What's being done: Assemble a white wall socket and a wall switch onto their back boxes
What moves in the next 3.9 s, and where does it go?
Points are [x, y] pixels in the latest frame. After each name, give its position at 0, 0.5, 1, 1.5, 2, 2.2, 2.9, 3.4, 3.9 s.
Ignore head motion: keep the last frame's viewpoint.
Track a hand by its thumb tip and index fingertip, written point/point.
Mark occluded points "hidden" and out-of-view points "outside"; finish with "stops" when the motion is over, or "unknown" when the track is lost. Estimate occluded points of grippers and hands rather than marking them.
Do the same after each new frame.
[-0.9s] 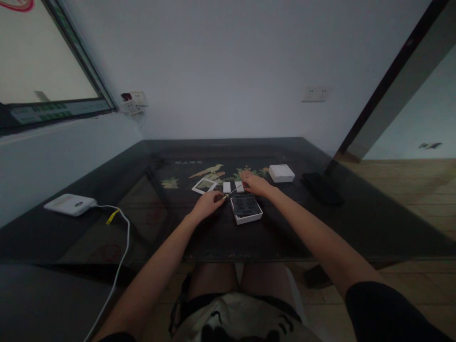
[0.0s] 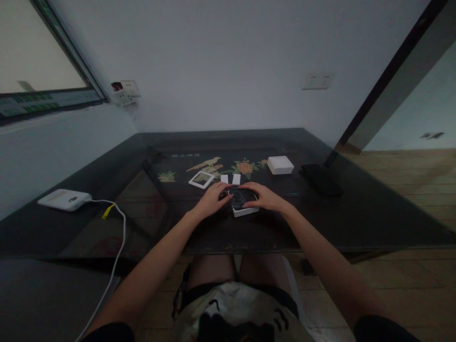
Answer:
dark square switch mechanism plate: [243, 198] [243, 197] [241, 195] [253, 179] [258, 179] [255, 180] [244, 198] stops
left hand: [232, 195]/[235, 187] [233, 198]/[236, 188] [238, 205]/[237, 187] [229, 186]/[232, 180] [234, 200]/[238, 189] [234, 200]/[238, 188] [234, 195]/[237, 188] [239, 209]/[240, 189] [240, 208]/[241, 190]
right hand: [243, 206]/[238, 188] [243, 206]/[238, 189] [242, 206]/[237, 187] [250, 190]/[248, 172] [253, 187]/[254, 170] [253, 189]/[252, 171] [245, 210]/[238, 189] [244, 211]/[237, 189] [256, 209]/[246, 188]

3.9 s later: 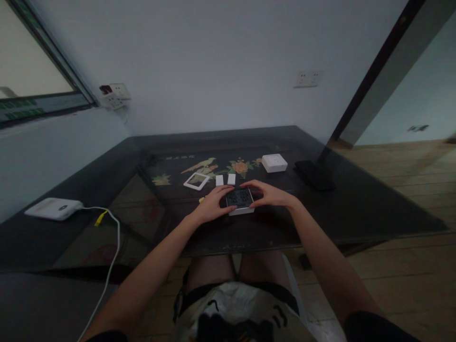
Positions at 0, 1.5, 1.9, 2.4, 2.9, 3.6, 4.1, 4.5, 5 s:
left hand: [235, 207]/[236, 189] [235, 211]/[236, 190] [233, 212]/[233, 186] [233, 210]/[234, 188] [234, 210]/[235, 188] [230, 200]/[231, 185] [218, 185]/[223, 182] [232, 173]/[233, 182] [235, 180]/[236, 186]
right hand: [251, 207]/[241, 188] [252, 206]/[243, 190] [252, 206]/[243, 189] [252, 206]/[244, 190] [252, 206]/[244, 191] [248, 183]/[246, 178] [242, 176]/[244, 177] [236, 175]/[237, 176] [234, 177]/[237, 177]

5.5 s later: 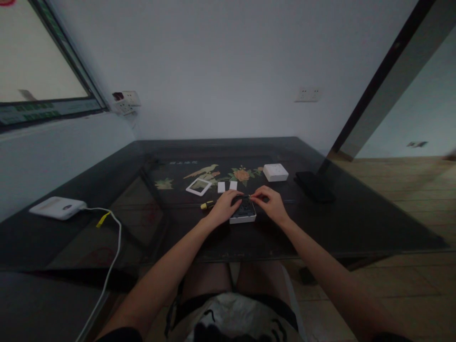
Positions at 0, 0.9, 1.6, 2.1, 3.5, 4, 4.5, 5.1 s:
yellow and black screwdriver: [208, 205] [208, 205] [208, 205] [208, 205] [203, 207] [201, 173] [278, 171] [272, 173]
right hand: [250, 198]/[251, 200] [248, 202]/[249, 202] [249, 201]/[249, 202] [249, 203]/[250, 205] [198, 199]/[195, 193] [205, 179]/[198, 172] [276, 169]/[285, 159] [267, 173]/[275, 162]

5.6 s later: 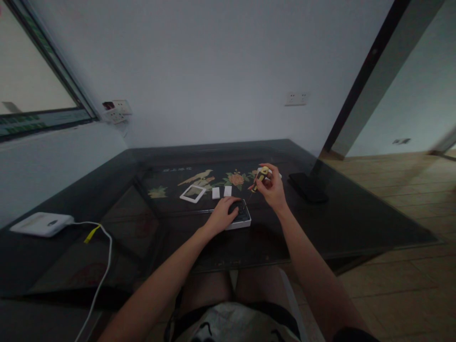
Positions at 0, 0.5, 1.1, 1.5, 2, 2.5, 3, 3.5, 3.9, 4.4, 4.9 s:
yellow and black screwdriver: [259, 180] [260, 179] [260, 179] [260, 179] [260, 179] [259, 180] [253, 180] [249, 178] [250, 183] stops
right hand: [255, 180]/[261, 167] [257, 180]/[263, 167] [256, 180]/[262, 167] [257, 180]/[263, 166] [256, 179]/[263, 166] [252, 183]/[262, 167] [250, 183]/[254, 163] [251, 173]/[246, 161] [244, 184]/[246, 172] [249, 180]/[246, 167] [248, 180]/[247, 167]

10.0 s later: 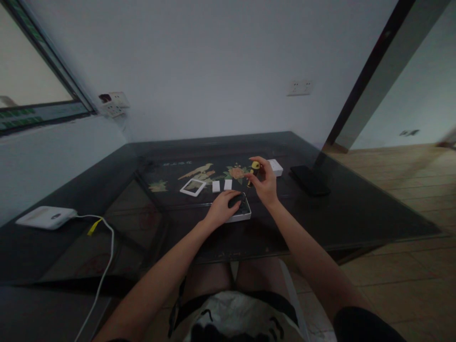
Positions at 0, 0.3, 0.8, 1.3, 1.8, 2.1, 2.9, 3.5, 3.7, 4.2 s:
yellow and black screwdriver: [252, 176] [247, 175] [244, 176] [248, 175] [244, 176] [245, 177] [263, 164] [238, 188] [237, 189] [234, 190]
left hand: [240, 201]/[242, 194] [240, 202]/[243, 194] [239, 202]/[242, 194] [239, 202]/[243, 194] [239, 202]/[243, 194] [240, 202]/[242, 194] [223, 187]/[230, 185] [222, 191]/[226, 190] [222, 192]/[226, 191] [209, 184]/[211, 183]
right hand: [247, 173]/[250, 160] [250, 169]/[247, 156] [247, 173]/[243, 159] [244, 173]/[247, 159] [246, 172]/[243, 159] [242, 175]/[242, 161] [261, 162]/[270, 152] [238, 185]/[238, 183] [236, 190]/[236, 186] [238, 183]/[235, 182]

